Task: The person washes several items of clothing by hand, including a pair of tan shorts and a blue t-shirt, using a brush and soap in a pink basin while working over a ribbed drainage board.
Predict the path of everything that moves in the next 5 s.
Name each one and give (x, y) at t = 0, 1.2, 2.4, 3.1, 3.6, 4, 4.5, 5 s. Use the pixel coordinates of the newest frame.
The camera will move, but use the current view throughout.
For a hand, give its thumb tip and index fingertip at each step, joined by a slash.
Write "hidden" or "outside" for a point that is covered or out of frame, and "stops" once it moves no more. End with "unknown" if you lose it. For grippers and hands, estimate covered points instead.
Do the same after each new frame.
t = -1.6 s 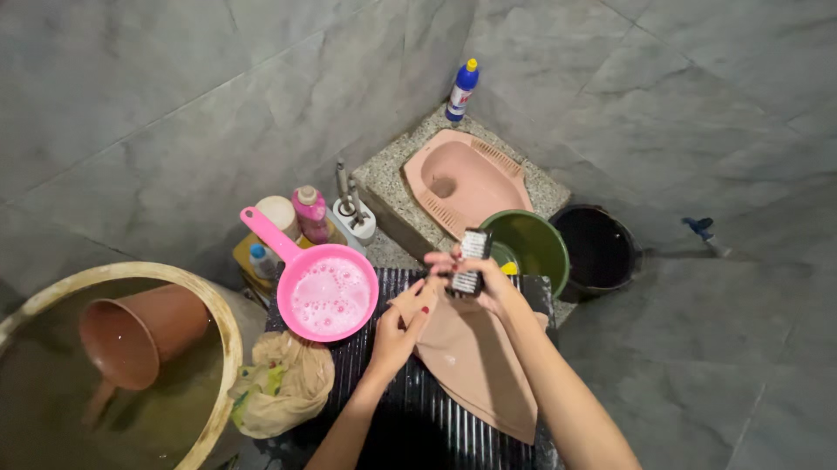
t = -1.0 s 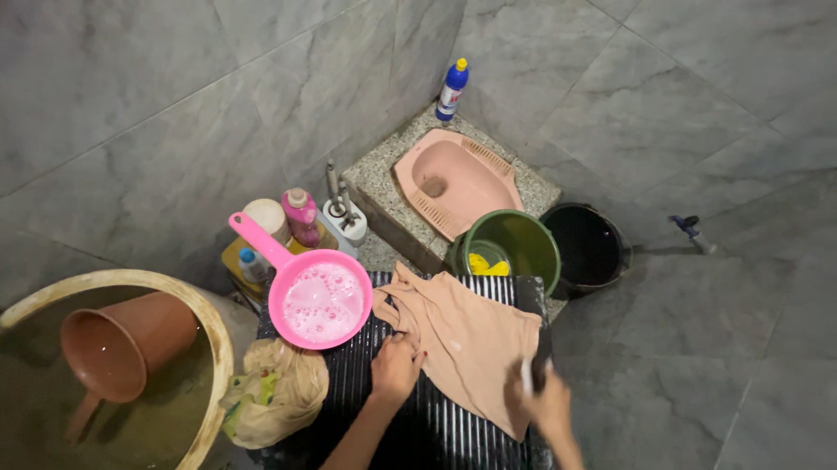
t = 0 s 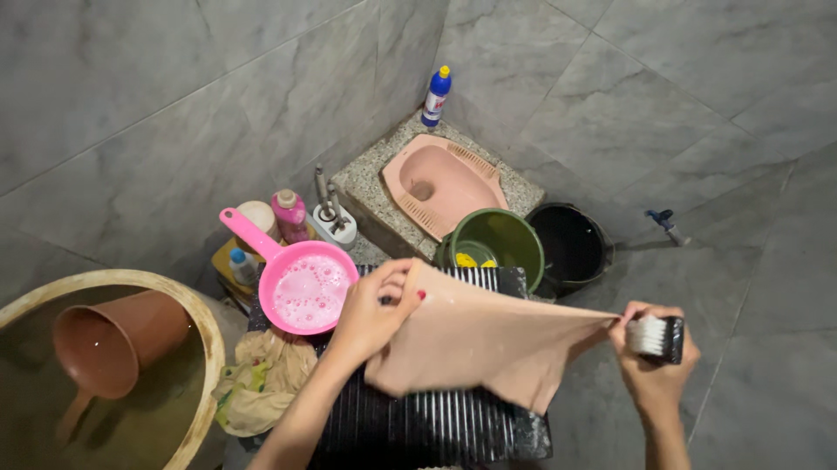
black scrub brush: (657, 338) (298, 292) (493, 312) (390, 298) (503, 302) (494, 356) (418, 374) (397, 378)
peach tank top: (471, 337) (451, 336) (432, 341) (457, 348) (440, 345) (443, 343) stops
left hand: (419, 292)/(417, 264) (385, 360)/(380, 336) (377, 385)/(383, 308) (384, 387)/(382, 313) (384, 382)/(386, 311) (380, 371)/(383, 311) stops
right hand: (613, 320)/(637, 316) (310, 296)/(315, 279) (480, 315)/(488, 297) (378, 312)/(382, 289) (474, 310)/(488, 291) (474, 366)/(494, 350) (410, 393)/(413, 364) (393, 393)/(390, 369)

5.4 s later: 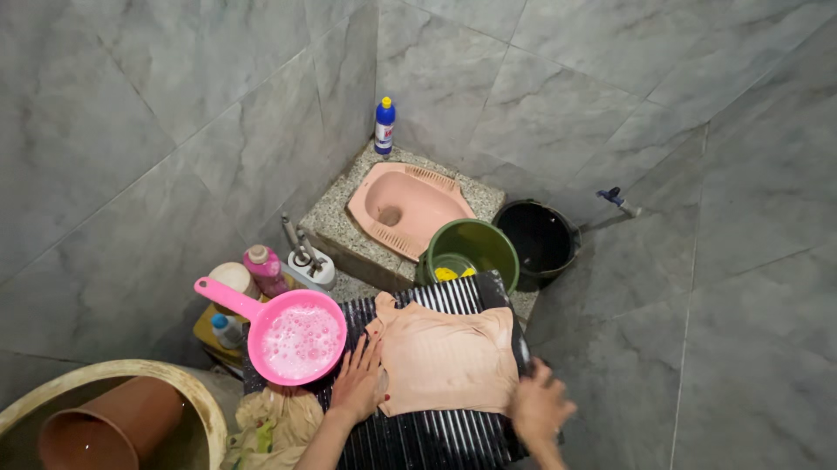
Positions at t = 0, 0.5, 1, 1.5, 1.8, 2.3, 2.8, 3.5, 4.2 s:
black scrub brush: (531, 372) (482, 361) (394, 334) (527, 352) (502, 407) (605, 333) (485, 288) (301, 321) (469, 326)
peach tank top: (445, 358) (437, 354) (454, 359) (447, 361) (449, 356) (463, 358) (445, 362) (460, 344) (439, 361)
left hand: (386, 400)/(377, 342) (383, 388)/(384, 356) (376, 395)/(381, 362) (396, 413)/(396, 370) (404, 407)/(402, 396) (397, 320)/(396, 313) (388, 367)/(388, 345) (354, 376)/(351, 373) (355, 380)/(350, 380)
right hand: (519, 389)/(533, 362) (475, 375)/(481, 356) (388, 356)/(386, 332) (508, 363)/(537, 338) (509, 424)/(509, 386) (578, 343)/(611, 319) (471, 300)/(490, 278) (303, 323)/(304, 329) (462, 338)/(464, 330)

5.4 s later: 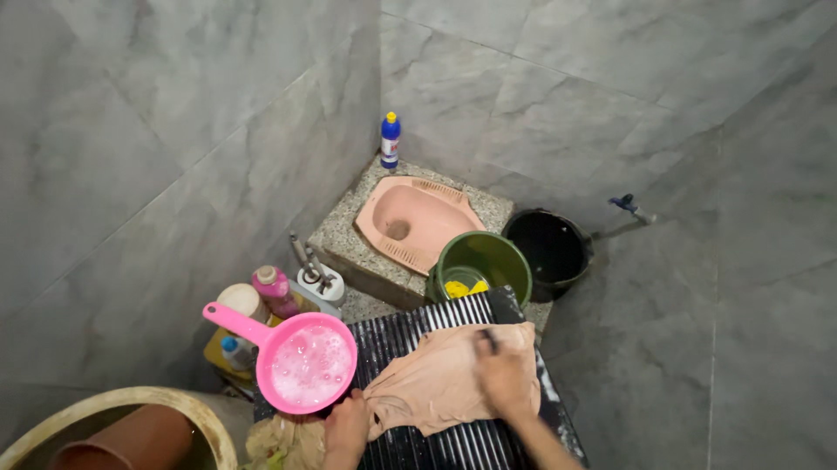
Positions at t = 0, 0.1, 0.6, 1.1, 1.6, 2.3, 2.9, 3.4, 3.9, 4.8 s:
black scrub brush: (488, 343) (521, 342) (517, 389) (467, 403) (397, 383) (370, 382) (505, 316) (431, 355) (475, 333) (506, 395)
peach tank top: (447, 379) (451, 379) (452, 382) (455, 375) (464, 379) (464, 378) (450, 383) (473, 380) (450, 383) (454, 382)
right hand: (466, 347)/(468, 349) (495, 347)/(503, 341) (509, 403)/(509, 378) (460, 400)/(471, 396) (398, 401)/(393, 374) (365, 393)/(361, 366) (500, 323)/(516, 330) (430, 363)/(432, 339) (463, 331)/(476, 336) (502, 409)/(496, 381)

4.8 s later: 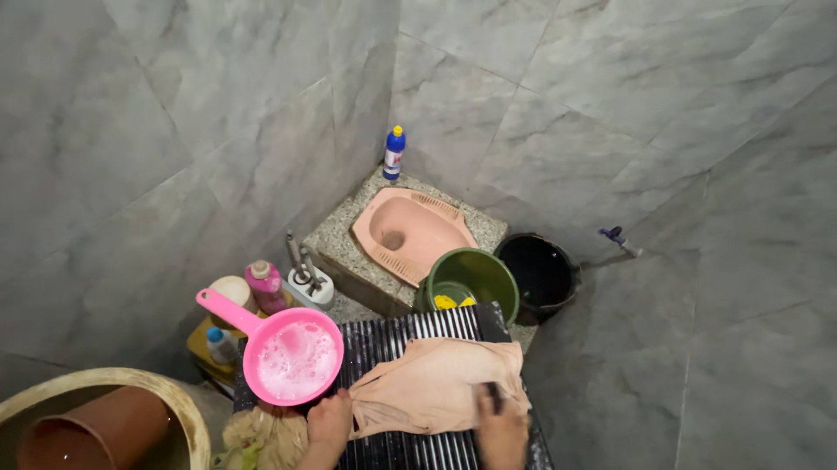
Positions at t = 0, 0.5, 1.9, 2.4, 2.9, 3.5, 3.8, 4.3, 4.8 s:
black scrub brush: (490, 398) (548, 384) (492, 406) stops
peach tank top: (439, 385) (457, 386) (483, 278) hidden hidden hidden hidden hidden hidden
tan shorts with green trim: (264, 439) (264, 439) (268, 457) (276, 453) (283, 462) (407, 402) (416, 368) (421, 347) (439, 365)
left hand: (341, 402)/(340, 403) (374, 414)/(362, 402) (245, 421)/(232, 406) (263, 422)/(252, 417) (305, 456)/(304, 428) (393, 402)/(414, 392) (382, 346)/(409, 334) (388, 323)/(421, 306) (388, 347)/(396, 321)
right hand: (485, 413)/(481, 385) (537, 384)/(566, 365) (494, 262)/(491, 243) (337, 439)/(330, 427) (336, 447)/(332, 401) (447, 394)/(420, 371) (464, 352)/(450, 329) (487, 334)/(479, 314) (496, 339)/(497, 323)

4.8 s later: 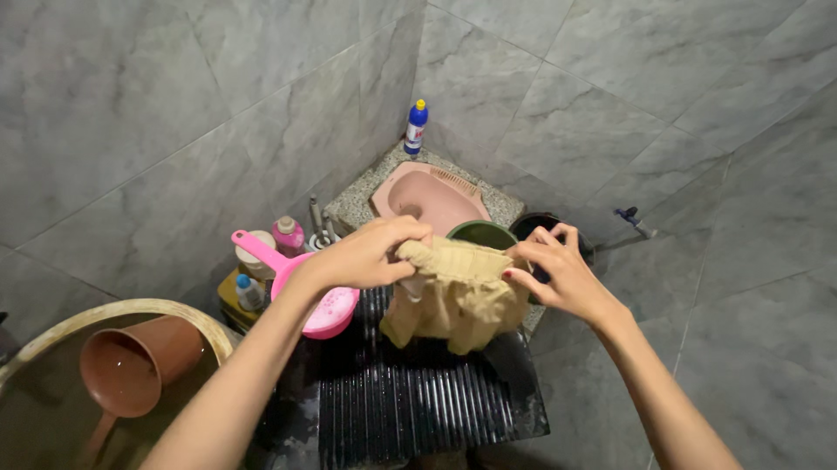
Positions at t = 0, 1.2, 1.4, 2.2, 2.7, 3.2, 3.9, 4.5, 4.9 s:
black scrub brush: (504, 359) (504, 359) (504, 359) (504, 359) (504, 359) (521, 346) (510, 370) (495, 326) (459, 278)
tan shorts with green trim: (455, 292) (437, 348) (432, 349) (432, 349) (432, 349) (432, 349) (434, 349) (427, 355) (429, 345)
left hand: (412, 270)/(422, 248) (379, 333)/(396, 299) (370, 396)/(380, 384) (343, 425)/(344, 418) outside (398, 420)/(398, 423) (375, 402)/(366, 406) (388, 363)/(382, 350) (391, 310)/(385, 297)
right hand: (508, 277)/(509, 264) (474, 306)/(476, 276) (502, 337)/(499, 328) (500, 377)/(505, 364) (498, 374)/(503, 374) (520, 350)/(537, 343) (506, 392)/(523, 376) (488, 343)/(497, 329) (459, 294)/(471, 276)

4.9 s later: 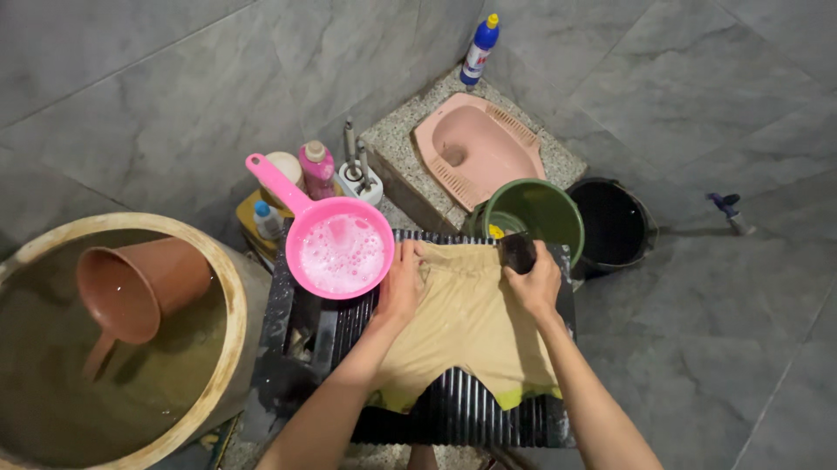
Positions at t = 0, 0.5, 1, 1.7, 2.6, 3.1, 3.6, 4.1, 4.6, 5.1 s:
black scrub brush: (518, 252) (561, 321) (552, 327) (322, 232) (514, 257) (492, 245) (525, 248) (447, 292) (456, 322) (487, 328)
left hand: (425, 271)/(420, 256) (404, 296)/(414, 269) (407, 318)/(406, 292) (384, 312)/(390, 283) (413, 329)/(402, 274) (424, 328)/(414, 269) (412, 320)/(412, 258) (405, 323)/(412, 256) stops
right hand: (507, 265)/(524, 246) (547, 337)/(561, 321) (542, 344)/(565, 317) (326, 254)/(320, 235) (496, 273)/(509, 252) (476, 260)/(485, 238) (499, 261)/(507, 239) (438, 314)/(436, 300) (441, 327)/(456, 332) (467, 338)/(473, 329)

